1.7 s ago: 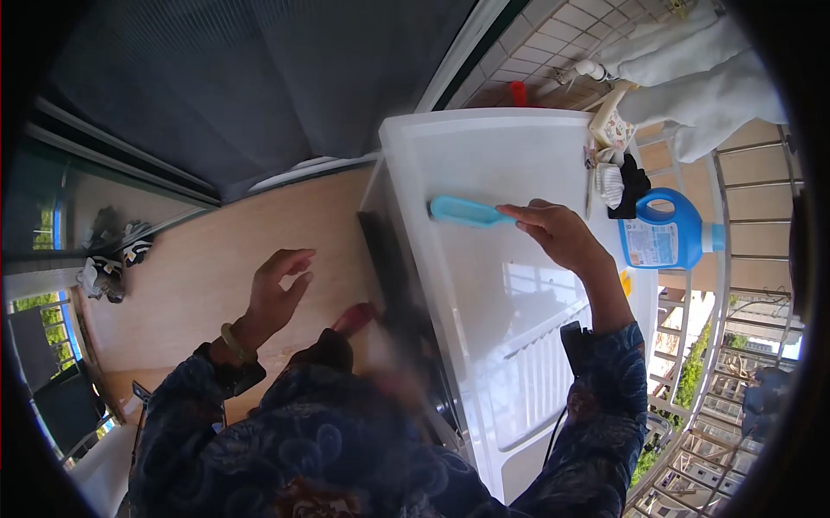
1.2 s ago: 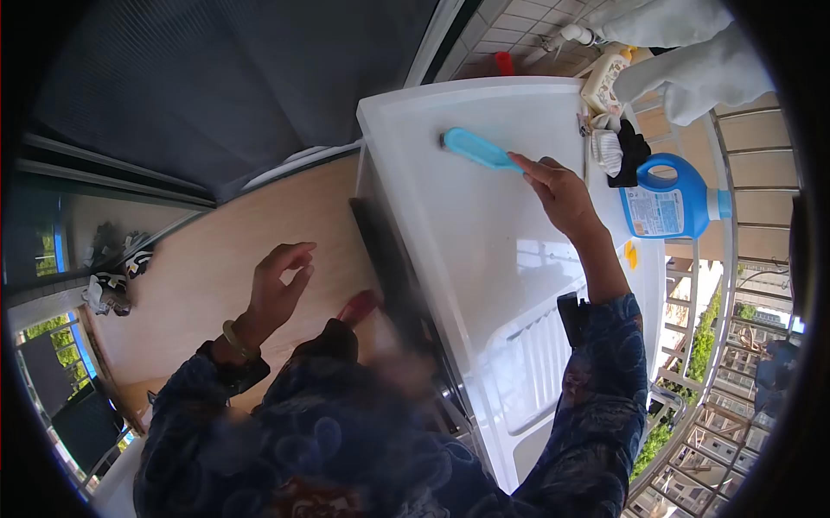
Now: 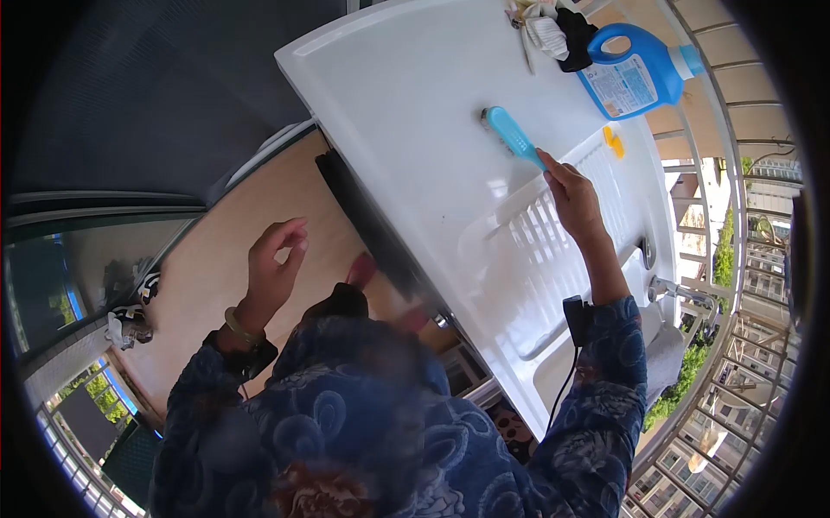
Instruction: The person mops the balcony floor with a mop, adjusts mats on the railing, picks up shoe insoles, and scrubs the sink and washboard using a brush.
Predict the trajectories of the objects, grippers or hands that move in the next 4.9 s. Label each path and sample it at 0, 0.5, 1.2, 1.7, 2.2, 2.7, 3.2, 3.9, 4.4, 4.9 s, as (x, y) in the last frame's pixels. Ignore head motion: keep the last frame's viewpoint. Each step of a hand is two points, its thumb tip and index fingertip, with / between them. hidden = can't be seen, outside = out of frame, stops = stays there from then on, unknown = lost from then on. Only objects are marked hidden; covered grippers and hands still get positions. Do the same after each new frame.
light blue scrub brush: (516, 139) (485, 263) (542, 358) (558, 341) (582, 378) (559, 393) (549, 366) (568, 375) (532, 356) (570, 337)
left hand: (303, 244)/(304, 222) (335, 329)/(336, 308) (376, 357)/(378, 339) (410, 360)/(419, 343) (405, 369)/(410, 360) (558, 423)/(565, 425) (421, 360)/(422, 354) (370, 356)/(369, 351) (375, 359)/(374, 354) (364, 357)/(362, 354)
right hand: (550, 175)/(542, 153) (533, 272)/(512, 255) (579, 361)/(568, 352) (568, 360)/(568, 349) (586, 399)/(579, 387) (572, 411)/(566, 397) (559, 397)/(561, 381) (579, 405)/(581, 390) (563, 373)/(558, 362) (584, 369)/(586, 352)

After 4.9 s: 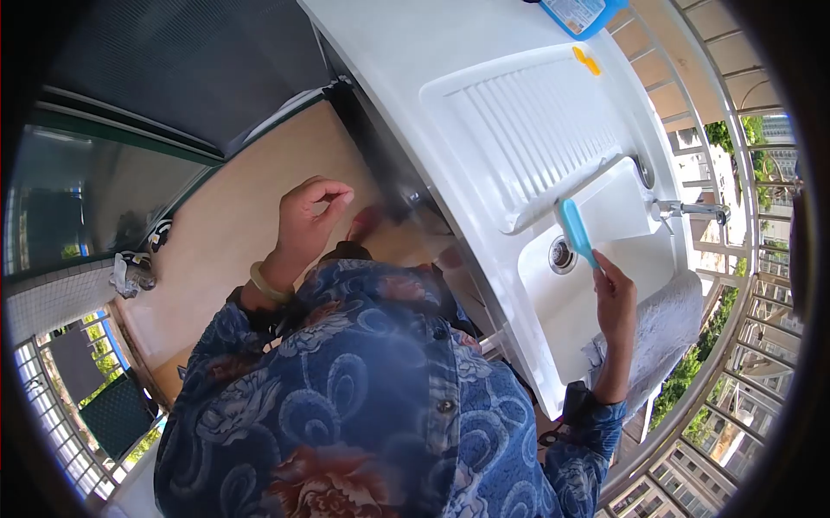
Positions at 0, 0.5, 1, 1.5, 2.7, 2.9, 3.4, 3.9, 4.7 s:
light blue scrub brush: (577, 233) (449, 176) (586, 275) (627, 181) (657, 131) (645, 106) (677, 163) (682, 160) (666, 173)
left hand: (348, 197)/(346, 193) (324, 199)/(325, 194) (405, 180)/(403, 177) (465, 126)/(465, 100) (464, 130)/(475, 107) (458, 130)/(469, 107) stops
right hand: (598, 271)/(597, 253) (500, 200)/(487, 178) (602, 317)/(600, 303) (643, 209)/(639, 198) (664, 155)/(662, 148) (653, 129)/(652, 122) (680, 182)/(680, 179) (682, 173)/(685, 173) (667, 188)/(667, 188)

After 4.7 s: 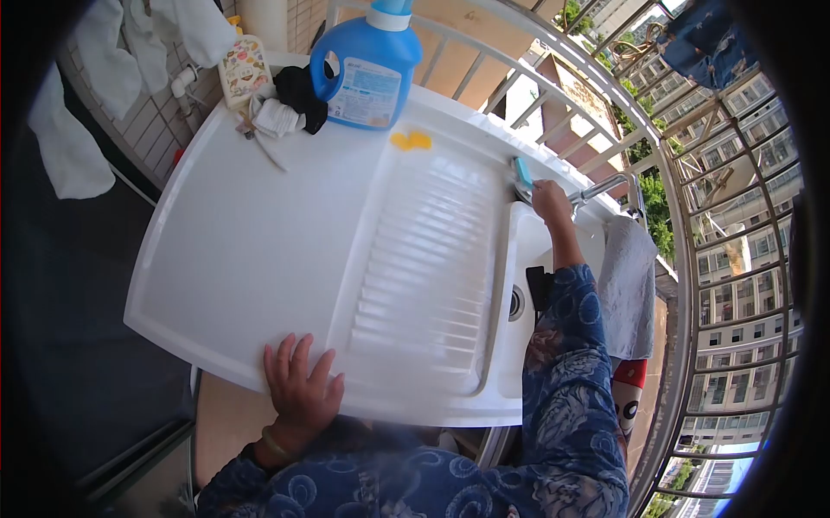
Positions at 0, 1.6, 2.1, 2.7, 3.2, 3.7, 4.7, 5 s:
light blue scrub brush: (523, 174) (468, 163) (464, 181) (515, 192) hidden hidden (483, 175) (514, 189)
round metal drain cover: (523, 193) (523, 193) (523, 193) (523, 193) (536, 195) (530, 193) (413, 218) (414, 227)
right hand: (533, 188)/(533, 184) (494, 183)/(487, 173) (482, 211)/(477, 199) (502, 223)/(502, 218) (503, 218)/(504, 210) (500, 217)/(500, 209) (503, 196)/(495, 191) (527, 202)/(523, 199)

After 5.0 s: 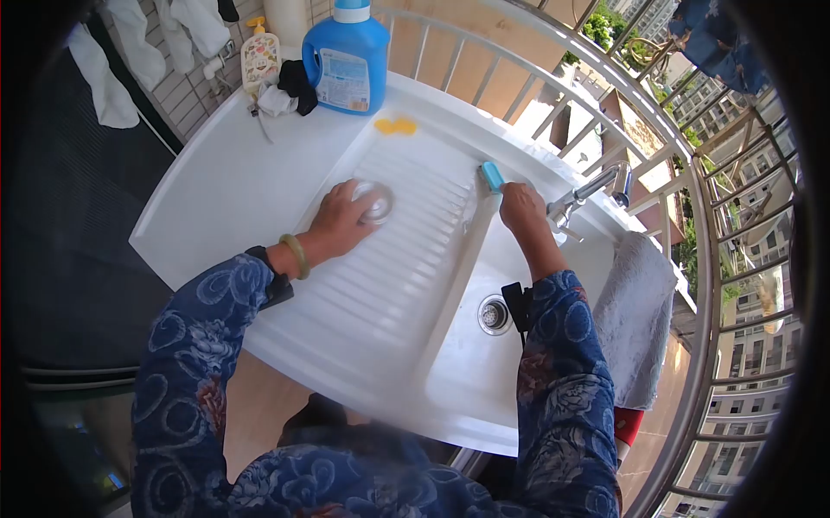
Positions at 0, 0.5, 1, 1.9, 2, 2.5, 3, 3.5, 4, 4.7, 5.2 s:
light blue scrub brush: (493, 179) (486, 210) (514, 237) (551, 263) (552, 264) (545, 267) (572, 259) (572, 254) (564, 251) (564, 253) (564, 262)
left hand: (370, 227)/(379, 193) (482, 234)/(480, 250) (520, 245)/(513, 256) (551, 282)/(541, 285) (553, 283)/(543, 286) (545, 284)/(535, 288) (575, 272)/(566, 279) (578, 268)/(568, 272) (571, 263)/(561, 268) (568, 269)/(558, 274) (570, 266)/(564, 276)
right hand: (506, 193)/(505, 192) (490, 235)/(490, 210) (585, 256)/(581, 243) (581, 236)/(572, 229) (581, 238)/(573, 229) (571, 224)/(568, 216) (569, 229)/(565, 223) (569, 230)/(565, 231) (594, 225)/(582, 219) (582, 221)/(566, 218) (564, 276)/(545, 274)

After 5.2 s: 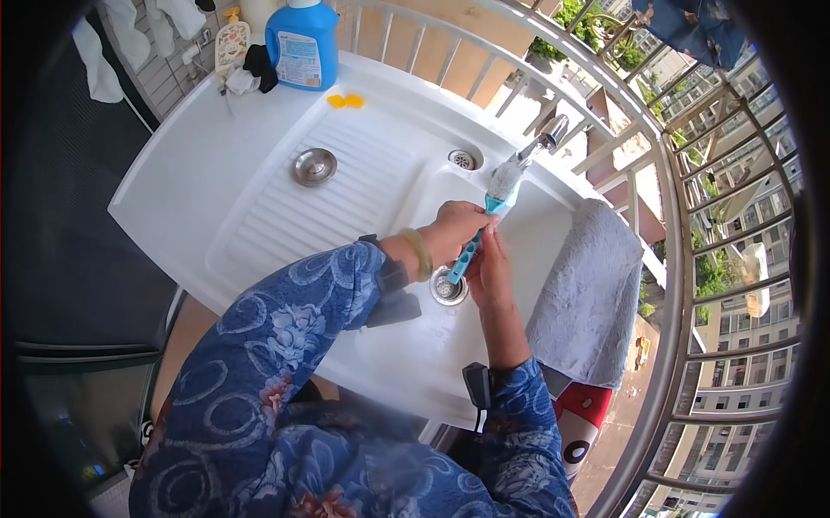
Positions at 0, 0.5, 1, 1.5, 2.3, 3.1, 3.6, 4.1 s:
light blue scrub brush: (493, 210) (492, 205) (341, 117) (382, 109) (384, 74) (366, 92) (353, 100) (340, 107)
left hand: (498, 213)/(494, 225) (369, 203)/(365, 207) (285, 128)/(283, 128) (345, 105)/(353, 107) (333, 106)/(334, 108) (252, 145)/(246, 146) (324, 105)/(325, 105) (324, 98)/(327, 95)
right hand: (493, 224)/(475, 223) (495, 234)/(487, 226) (364, 134)/(361, 126) (398, 127)/(397, 123) (390, 101)/(396, 86) (380, 112)/(381, 106) (370, 112)/(371, 113) (357, 115)/(357, 117)

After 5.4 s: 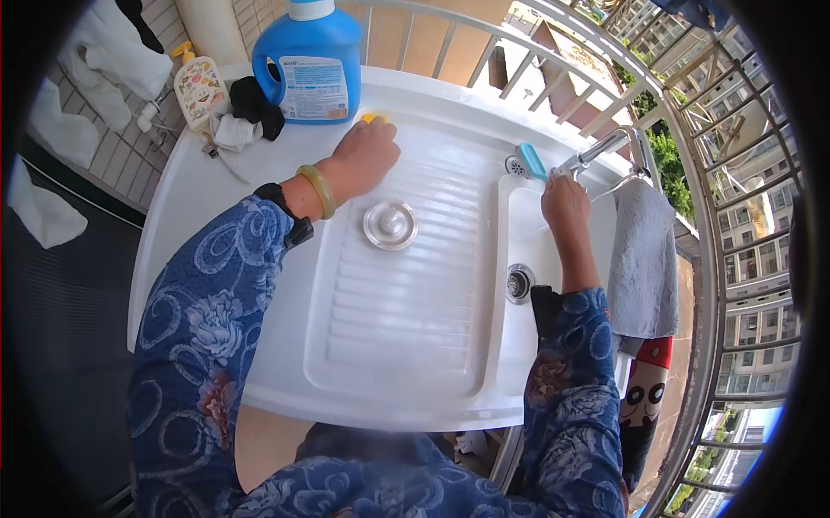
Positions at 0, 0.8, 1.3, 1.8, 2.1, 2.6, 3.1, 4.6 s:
light blue scrub brush: (533, 163) (595, 183) (552, 154) (539, 135) (553, 150) (541, 139) (527, 132) (495, 134)
small yellow plastic piece: (372, 118) (409, 106) stops
left hand: (380, 160)/(380, 159) (437, 218)/(450, 203) (393, 235)/(408, 215) (392, 236)/(407, 217) (395, 239)/(410, 219) (381, 239)/(395, 218) (375, 240)/(387, 218) (335, 264)/(343, 242)
right hand: (553, 181)/(552, 182) (605, 208)/(596, 202) (568, 152)/(567, 154) (554, 139)/(554, 138) (575, 149)/(577, 148) (561, 136)/(560, 140) (532, 149)/(532, 151) (506, 151)/(504, 151)

